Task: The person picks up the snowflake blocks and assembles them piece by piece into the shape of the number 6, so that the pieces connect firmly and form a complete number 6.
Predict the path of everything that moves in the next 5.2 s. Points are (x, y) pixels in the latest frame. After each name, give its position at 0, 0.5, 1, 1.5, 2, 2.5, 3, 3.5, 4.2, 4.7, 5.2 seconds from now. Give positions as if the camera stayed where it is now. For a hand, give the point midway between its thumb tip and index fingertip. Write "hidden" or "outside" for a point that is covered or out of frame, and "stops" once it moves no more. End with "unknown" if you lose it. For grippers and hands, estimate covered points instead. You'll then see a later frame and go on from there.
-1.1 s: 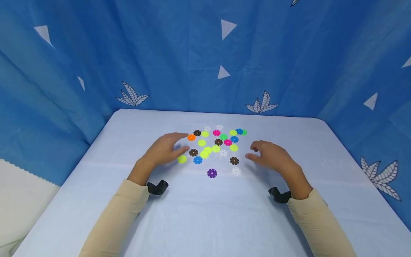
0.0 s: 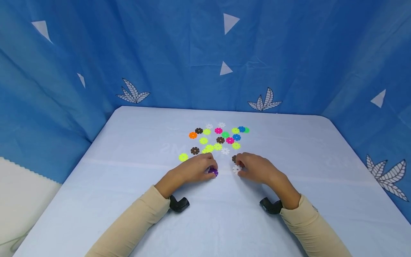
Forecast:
white snowflake block: (236, 169) (235, 171) (231, 172) (225, 170) (226, 171) (225, 174) (226, 173) (218, 166) (217, 165) (218, 166) (219, 168)
brown snowflake block: (235, 158) (235, 158) (235, 158) (235, 158) (235, 158) (235, 158) (235, 158) (235, 158) (243, 163) (241, 164) (230, 167)
right hand: (238, 173) (235, 175) (231, 173) (227, 175) (228, 176) (229, 179) (227, 177) (239, 161) (245, 164) (243, 163) (232, 166)

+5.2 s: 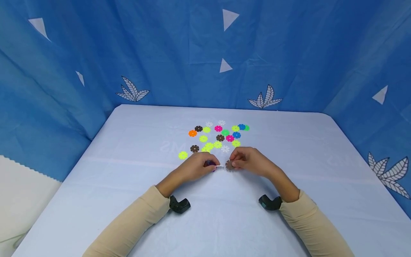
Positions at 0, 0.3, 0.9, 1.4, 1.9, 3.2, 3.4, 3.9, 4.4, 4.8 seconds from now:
brown snowflake block: (230, 165) (227, 166) (227, 168) (226, 167) (225, 164) (222, 163) stops
neon yellow snowflake block: (236, 143) (236, 143) (236, 143) (236, 143) (236, 143) (238, 147) (239, 152) (231, 162) stops
right hand: (232, 165) (229, 167) (228, 168) (227, 167) (232, 158) (239, 150) (240, 155) (234, 165) stops

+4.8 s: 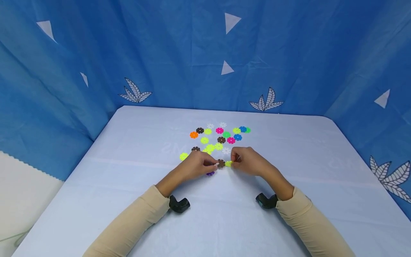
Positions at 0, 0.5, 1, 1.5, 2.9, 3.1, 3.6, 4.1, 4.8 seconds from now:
white snowflake block: (226, 151) (226, 151) (226, 151) (226, 151) (228, 152) (230, 156) (232, 158) (231, 160) (230, 160)
right hand: (232, 166) (232, 166) (231, 167) (229, 167) (228, 154) (233, 158) (235, 158) (233, 160) (231, 160)

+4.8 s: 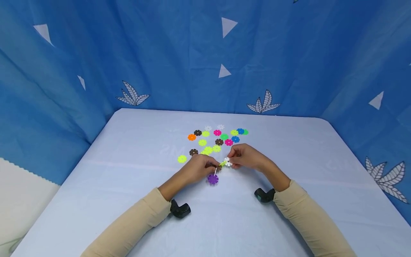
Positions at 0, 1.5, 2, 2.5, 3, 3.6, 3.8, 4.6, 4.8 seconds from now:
blue snowflake block: (235, 139) (235, 140) (239, 145) (236, 157) (231, 159) stops
right hand: (229, 162) (236, 140) (241, 146) (237, 157) (233, 161) stops

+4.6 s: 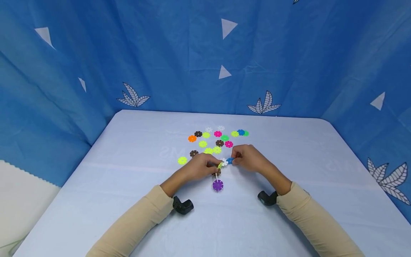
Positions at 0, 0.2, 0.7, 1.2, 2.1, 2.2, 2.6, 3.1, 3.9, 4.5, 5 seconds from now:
purple snowflake block: (218, 186) (219, 185) (220, 186) (219, 188) (220, 190) (221, 191) (220, 191) (220, 191) (216, 192) stops
white snowflake block: (216, 178) (217, 178) (218, 178) (216, 181) (217, 183) (217, 184) (217, 183) (216, 184) (212, 184) stops
brown snowflake block: (217, 173) (217, 173) (217, 173) (214, 176) (213, 177) (213, 178) (213, 177) (212, 178) (210, 178) stops
neon yellow snowflake block: (220, 166) (220, 166) (221, 166) (216, 169) (215, 171) (215, 171) (216, 170) (214, 172) stops
white snowflake block: (224, 163) (224, 163) (225, 163) (220, 164) (218, 165) (219, 166) (219, 166) (217, 169) hidden hidden hidden
blue snowflake block: (230, 161) (228, 161) (228, 161) (225, 162) (223, 162) stops
pink snowflake block: (229, 144) (229, 144) (229, 144) (229, 144) (229, 144) (230, 146) (234, 155) (230, 160) (229, 162) (227, 163) (225, 164)
left hand: (220, 168) (221, 168) (221, 169) (218, 160) (218, 164) (218, 163) (219, 164) (222, 163) (220, 166) stops
right hand: (233, 164) (232, 164) (231, 163) (226, 164) (230, 145) (230, 147) (234, 154) (230, 159) (229, 160) (227, 162) (226, 163)

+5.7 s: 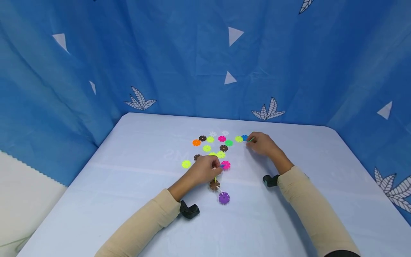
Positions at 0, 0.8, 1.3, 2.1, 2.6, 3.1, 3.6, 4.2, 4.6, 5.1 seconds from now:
purple snowflake block: (224, 198) (224, 197) (223, 198) (226, 202) (224, 202) (224, 203) (228, 206) stops
white snowflake block: (219, 191) (218, 191) (218, 191) (220, 195) (218, 195) (218, 196) (222, 199) stops
brown snowflake block: (215, 185) (213, 185) (213, 185) (215, 190) (213, 190) (214, 190) (217, 194) stops
neon yellow snowflake block: (215, 179) (214, 180) (214, 179) (215, 183) (214, 183) (214, 183) (216, 187) stops
blue snowflake block: (222, 167) hidden hidden (219, 171) (219, 171) (219, 172) (219, 174) stops
green snowflake block: (251, 140) (252, 147) (248, 158) (230, 166) (229, 167) stops
blue snowflake block: (245, 138) (245, 138) (245, 138) (245, 138) (245, 138) (245, 138) (245, 138) (246, 143) (249, 152) (239, 168)
right hand: (248, 143) (254, 149) (249, 159) (232, 167) (230, 170) (230, 170) (236, 166) (247, 144) (249, 153) (239, 165)

